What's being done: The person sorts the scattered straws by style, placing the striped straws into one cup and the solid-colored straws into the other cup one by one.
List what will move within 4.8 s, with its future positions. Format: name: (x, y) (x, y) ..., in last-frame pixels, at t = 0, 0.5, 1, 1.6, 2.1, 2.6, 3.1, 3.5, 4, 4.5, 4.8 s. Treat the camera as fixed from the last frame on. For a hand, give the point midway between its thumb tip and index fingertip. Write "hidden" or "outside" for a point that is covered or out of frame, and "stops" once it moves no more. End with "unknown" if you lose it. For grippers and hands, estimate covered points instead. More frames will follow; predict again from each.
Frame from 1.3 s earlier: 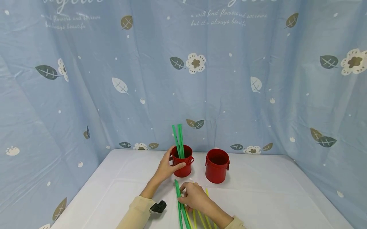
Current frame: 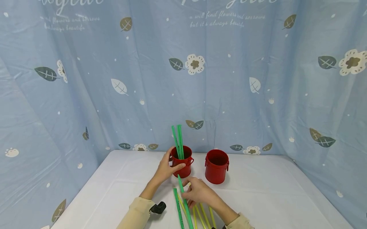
green wrapped straw: (185, 203) (189, 198) (193, 193) (194, 183) (194, 174) (192, 156) (192, 145) (192, 139) (190, 132) (189, 131) (189, 136)
right hand: (180, 194) (184, 188) (186, 180) (188, 171) (189, 162) (189, 145) (190, 136) (190, 131) (189, 123) (189, 122) (188, 126)

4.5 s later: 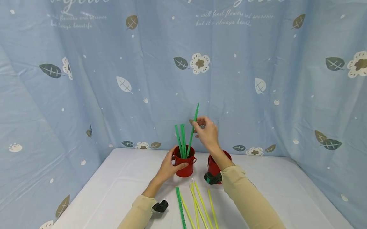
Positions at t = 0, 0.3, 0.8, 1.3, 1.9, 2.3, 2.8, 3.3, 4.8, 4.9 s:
green wrapped straw: (193, 130) (192, 135) (189, 144) (183, 148) stops
right hand: (193, 122) (192, 126) (188, 135) (188, 137) (187, 145) (188, 152) (185, 165) (184, 175) (176, 203) (176, 204)

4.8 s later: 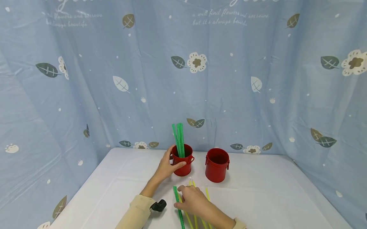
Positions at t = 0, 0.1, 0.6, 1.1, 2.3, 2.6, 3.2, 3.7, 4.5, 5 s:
green wrapped straw: (179, 211) (179, 211) (179, 211) (181, 211) (187, 206) (189, 203) (193, 198) (198, 193) (203, 192) (203, 190)
right hand: (174, 201) (174, 203) (173, 206) (175, 211) (180, 201) (182, 196) (186, 189) (191, 181) (196, 178) (196, 175)

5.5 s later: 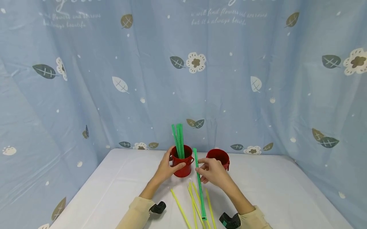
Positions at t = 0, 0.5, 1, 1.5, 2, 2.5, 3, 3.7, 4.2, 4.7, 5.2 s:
green wrapped straw: (200, 182) (196, 161) (194, 142) (190, 130) (190, 132) (189, 137) (186, 145) stops
left hand: (178, 155) (178, 155) (178, 156) (178, 155) (177, 156) (178, 156) (177, 156) (178, 155) (178, 155) (175, 152) (179, 147)
right hand: (194, 168) (192, 150) (192, 133) (191, 122) (190, 124) (189, 129) (187, 131) (188, 140) (195, 155) (201, 174) (206, 186)

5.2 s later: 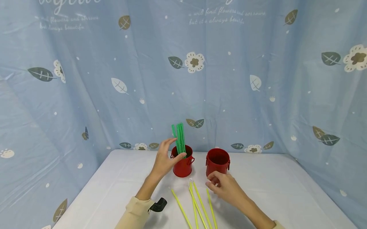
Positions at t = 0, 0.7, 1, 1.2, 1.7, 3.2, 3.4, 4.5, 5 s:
yellow wrapped straw: (212, 211) (212, 211) (212, 211) (212, 211) (212, 211) (215, 215) (215, 215) (221, 209) (227, 206)
left hand: (179, 147) (194, 149) (203, 150) (208, 152) (214, 157) stops
right hand: (206, 185) (209, 195) (208, 198) (208, 200) (208, 204) (208, 207) (208, 207) (214, 201) (220, 198)

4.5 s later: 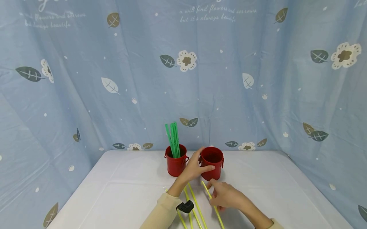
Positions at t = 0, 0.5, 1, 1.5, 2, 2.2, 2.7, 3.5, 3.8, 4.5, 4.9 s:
yellow wrapped straw: (215, 207) (220, 204) (223, 197) (226, 190) (226, 185) (226, 183) (224, 164) (223, 139) (223, 131) (221, 135) (218, 140)
right hand: (208, 199) (214, 196) (216, 187) (219, 177) (219, 169) (220, 164) (221, 146) (225, 123) (227, 117) (223, 124) (218, 131)

